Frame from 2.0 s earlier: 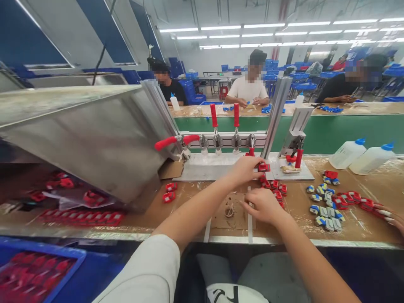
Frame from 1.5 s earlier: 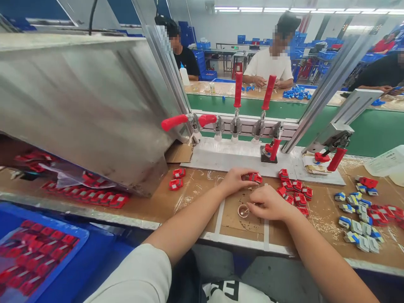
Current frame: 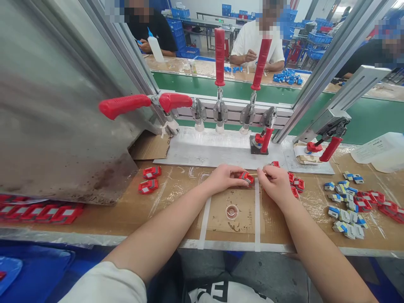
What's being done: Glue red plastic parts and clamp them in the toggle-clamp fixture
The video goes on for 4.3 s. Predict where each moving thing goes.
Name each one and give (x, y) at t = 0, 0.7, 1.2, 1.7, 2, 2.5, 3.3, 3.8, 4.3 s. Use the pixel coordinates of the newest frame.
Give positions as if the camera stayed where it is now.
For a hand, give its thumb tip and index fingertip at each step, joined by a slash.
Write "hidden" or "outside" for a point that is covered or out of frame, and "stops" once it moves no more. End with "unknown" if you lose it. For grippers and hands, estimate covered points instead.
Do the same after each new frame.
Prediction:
thin wooden glue stick: (254, 170) (237, 212) (235, 213) (253, 176) (251, 177) (253, 177) (254, 176) (252, 174) (245, 200)
right hand: (259, 170)/(272, 181) (241, 207)/(259, 209) (239, 208)/(255, 212) (258, 171)/(268, 184) (256, 172)/(267, 184) (258, 173)/(269, 184) (260, 172)/(275, 182) (257, 171)/(271, 183) (249, 194)/(267, 202)

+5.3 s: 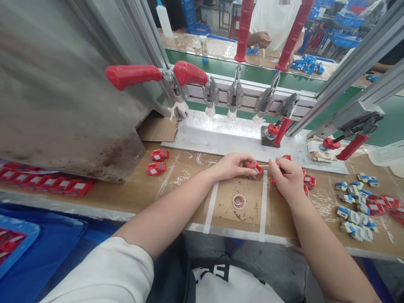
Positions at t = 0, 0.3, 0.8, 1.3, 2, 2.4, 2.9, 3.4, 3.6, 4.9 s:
red toy car body: (254, 167) (255, 168) (253, 165) (252, 160) (254, 165) (254, 168) (252, 167) (259, 161) (268, 167) (273, 128)
thin wooden glue stick: (263, 165) (264, 168) (262, 175) (241, 200) stops
blue, yellow and white plastic insert: hidden hidden hidden hidden (318, 172) (271, 161) (261, 166) (266, 159) hidden hidden
red-handled toggle clamp with black base: (282, 130) (282, 130) (282, 130) (282, 130) (282, 130) (282, 130) (282, 130) (282, 130) (282, 130) (322, 109)
left hand: (258, 175)/(257, 170) (257, 174)/(257, 169) (258, 173)/(257, 165) (257, 166)/(255, 158) (257, 171)/(258, 162) (257, 172)/(260, 163) (255, 169)/(260, 162) (259, 168)/(258, 158) (266, 178)/(266, 159) (275, 134)/(270, 129)
right hand: (269, 162)/(281, 177) (271, 164)/(284, 178) (270, 169)/(285, 183) (273, 182)/(276, 190) (316, 179)/(315, 167) (272, 168)/(269, 154) (262, 174)/(260, 157) (258, 169)/(260, 157) (269, 164)/(268, 176) (331, 119)/(320, 105)

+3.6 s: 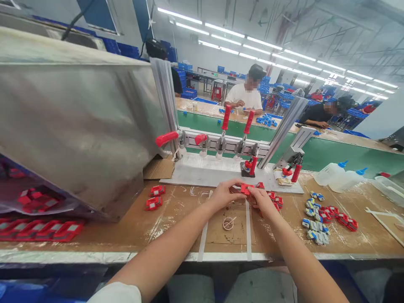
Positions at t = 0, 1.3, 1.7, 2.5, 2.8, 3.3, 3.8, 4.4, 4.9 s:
red toy car body: (246, 189) (248, 163) stops
red-handled toggle clamp with black base: (253, 166) (267, 153) (262, 155) (253, 163) stops
long red-handled toggle press lever: (296, 173) (296, 173) (296, 173) (296, 173) (288, 173) (321, 142) (315, 137) stops
assembled red toy car: (287, 172) (287, 172) (287, 172) (287, 172) (287, 172) (287, 172) (288, 170) (289, 169) (317, 165)
left hand: (246, 198)/(245, 185) (250, 167)/(247, 164) (251, 167)/(248, 164) (250, 169)/(248, 162) (244, 172)/(243, 165) (242, 171)/(239, 170) stops
right hand: (247, 187)/(248, 198) (269, 158)/(266, 151) (266, 163)/(262, 163) (248, 175)/(245, 176) (291, 169)/(289, 169) (329, 145)/(319, 148) (283, 174)/(290, 171) (281, 171)/(285, 171) (314, 174)/(314, 173)

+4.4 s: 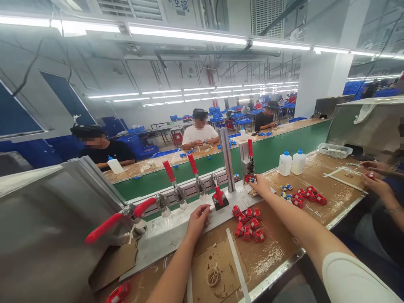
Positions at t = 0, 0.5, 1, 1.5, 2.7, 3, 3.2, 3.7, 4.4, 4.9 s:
assembled red toy car: (251, 179) (265, 165) (265, 165) (265, 165) (265, 165) (265, 165) (265, 165) hidden hidden hidden
bunch of red toy car bodies: (300, 197) (300, 196) (300, 195) (296, 197) (305, 193) (304, 192) (305, 191) (245, 200) (195, 248) (211, 245)
bunch of red toy car bodies: (316, 196) (316, 196) (311, 191) (304, 196) (308, 190) (306, 190) (308, 189) (318, 187) (215, 234) (235, 229)
pile of red toy car bodies: (249, 224) (249, 224) (249, 224) (249, 224) (249, 224) (249, 224) (249, 224) (249, 224) (249, 224) (248, 235)
left hand: (210, 207)/(211, 206) (210, 207)/(212, 206) (211, 207)/(212, 205) (217, 206)/(218, 209) (305, 202)/(304, 194) (304, 204)/(303, 197) (306, 203)/(306, 196) (247, 212)/(250, 201) (195, 260)/(198, 240) (229, 262)/(227, 244)
right hand: (251, 182)/(254, 180) (274, 170)/(275, 169) (302, 195)/(302, 183) (298, 203)/(297, 192) (305, 194)/(306, 186) (306, 193)/(304, 186) (309, 191)/(307, 183) (315, 188)/(317, 179) (218, 242)/(212, 230) (231, 223)/(227, 216)

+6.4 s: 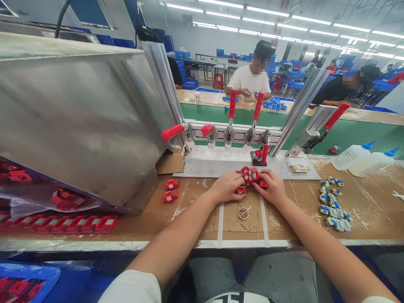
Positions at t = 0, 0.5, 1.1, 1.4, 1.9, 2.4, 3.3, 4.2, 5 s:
thin wooden glue stick: (246, 211) (246, 211) (246, 211) (246, 211) (246, 211) (246, 211) (246, 211) (245, 210) (249, 181)
bunch of red toy car bodies: (242, 183) (234, 178) (240, 187) (233, 186) (228, 186) (227, 189) (211, 184) stops
bunch of red toy car bodies: (251, 175) (237, 161) (235, 165) stops
pile of red toy car bodies: (261, 181) (240, 177) (247, 184) (242, 184) (238, 182) (239, 186) hidden hidden hidden
red toy car body: hidden (269, 185) (269, 185) (269, 185) (269, 185) (270, 186) (252, 180) stops
left hand: (244, 194)/(242, 187) (239, 183)/(236, 179) (236, 195)/(235, 191) (229, 192)/(230, 187) (229, 186)/(229, 180) (229, 196)/(229, 188) (248, 189)/(246, 180) (249, 188)/(247, 180) (250, 191)/(248, 183)
right hand: (254, 183)/(254, 178) (236, 168)/(231, 167) (243, 194)/(244, 175) (238, 194)/(239, 174) (237, 196)/(236, 184) (267, 188)/(271, 183) (249, 184)/(253, 181) (245, 209)/(255, 214) (255, 178)/(261, 188)

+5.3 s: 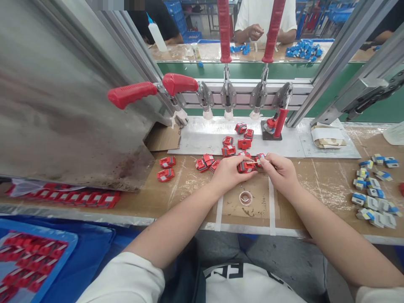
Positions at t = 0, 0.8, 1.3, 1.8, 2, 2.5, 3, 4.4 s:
thin wooden glue stick: (253, 162) (249, 195) (248, 196) (257, 164) (256, 164) (254, 166) (258, 166) (249, 197)
left hand: (256, 173)/(253, 163) (256, 172)/(255, 160) (256, 173)/(255, 160) (256, 173)/(255, 161) (256, 173)/(255, 161) (256, 173)/(256, 161) (256, 173)/(255, 161) (256, 169)/(249, 155)
right hand: (262, 160)/(268, 172) (253, 191)/(272, 195) (248, 196)/(263, 199) (265, 160)/(271, 173) (262, 160)/(268, 174) (261, 162)/(270, 174) (264, 160)/(274, 173) (354, 160)/(353, 167)

